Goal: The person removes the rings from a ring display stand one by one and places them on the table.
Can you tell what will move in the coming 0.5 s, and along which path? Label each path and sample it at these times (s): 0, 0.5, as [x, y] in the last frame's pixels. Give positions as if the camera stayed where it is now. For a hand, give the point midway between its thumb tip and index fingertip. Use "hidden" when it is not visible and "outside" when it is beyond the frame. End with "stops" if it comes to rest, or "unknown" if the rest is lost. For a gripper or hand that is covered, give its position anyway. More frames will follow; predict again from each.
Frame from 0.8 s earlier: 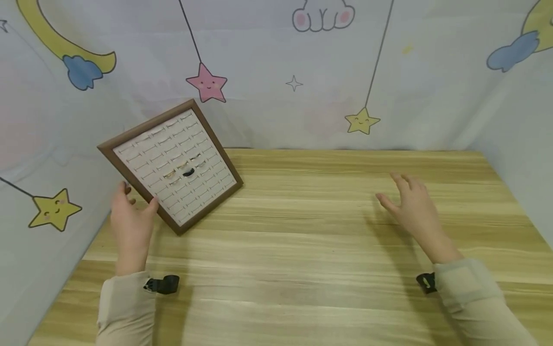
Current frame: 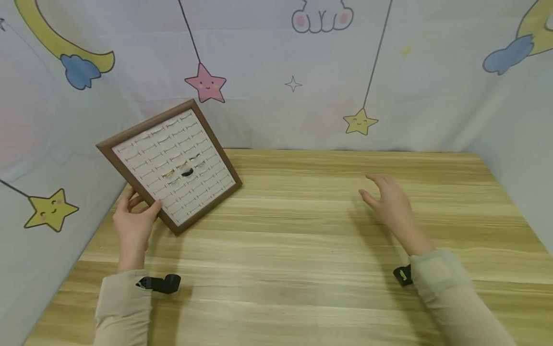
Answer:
right hand: [358, 183] [318, 167]

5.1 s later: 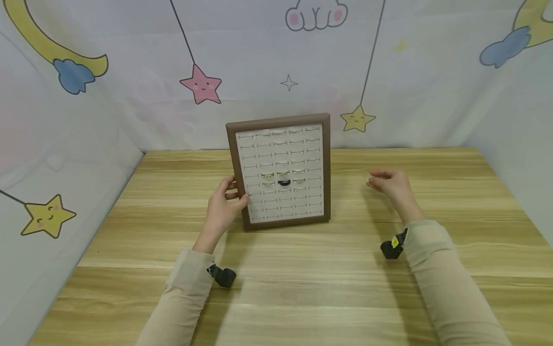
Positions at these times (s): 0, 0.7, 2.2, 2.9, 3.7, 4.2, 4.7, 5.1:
thin dark metal ring: [368, 179] [371, 190] stops
silver ring: [299, 181] [299, 181] [299, 181] [298, 180] [298, 181] [298, 180] [311, 165] [349, 158]
right hand: [364, 176] [367, 188] [308, 172] [293, 183] [293, 183] [294, 183] [310, 166] [344, 153]

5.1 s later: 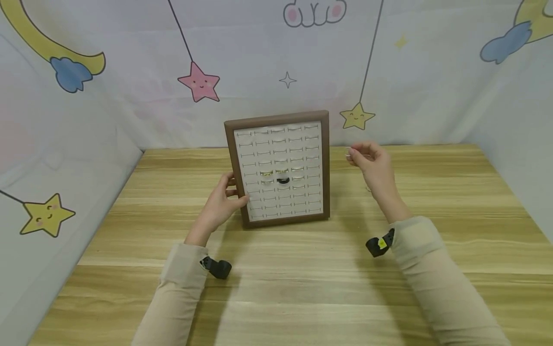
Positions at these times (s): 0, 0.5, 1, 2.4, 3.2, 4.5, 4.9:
silver ring: [348, 156] [372, 171] [379, 185] [381, 190] stops
right hand: [342, 150] [366, 166] [373, 182] [369, 163] [297, 164] [275, 174] [278, 174]

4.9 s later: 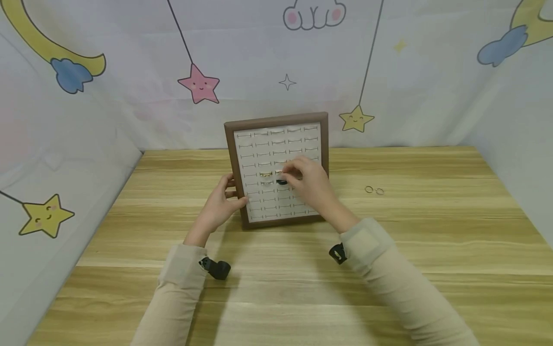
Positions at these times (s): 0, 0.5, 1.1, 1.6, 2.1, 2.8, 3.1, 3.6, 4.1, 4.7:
thin gold ring: [281, 173] [303, 162] [364, 155] [386, 183] [388, 192] stops
right hand: [278, 175] [301, 160] [359, 153] [380, 179] [383, 188] [382, 181] [371, 161] [320, 155] [281, 180] [277, 184]

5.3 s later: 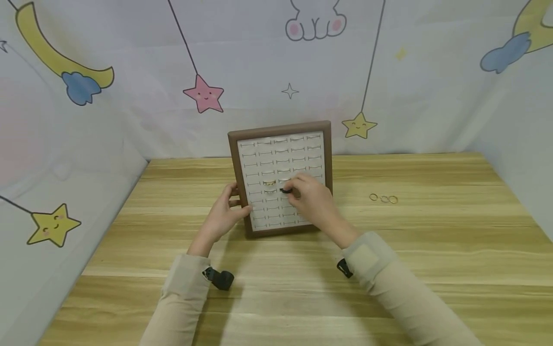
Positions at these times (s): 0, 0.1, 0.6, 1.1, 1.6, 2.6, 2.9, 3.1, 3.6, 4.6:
thick black ring: [285, 190] [285, 190] [287, 190] [307, 172] [365, 153] [405, 197] stops
right hand: [282, 192] [283, 192] [286, 191] [305, 171] [359, 152] [401, 193] [402, 195] [403, 194] [391, 179] [299, 163]

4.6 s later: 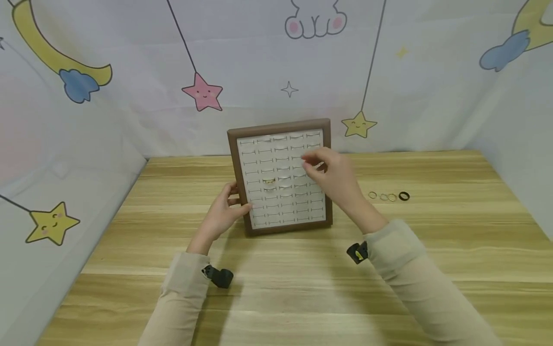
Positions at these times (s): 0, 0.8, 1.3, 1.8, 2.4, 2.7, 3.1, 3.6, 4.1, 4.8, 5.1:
ornate gold ring: [269, 181] [267, 180] [266, 181] [267, 181] [276, 179] [296, 173] [344, 163] [391, 172] [413, 188] [416, 198] [418, 199]
right hand: [298, 162] [263, 184] [263, 183] [266, 184] [274, 182] [294, 174] [339, 163] [387, 169] [408, 184] [412, 194] [412, 194]

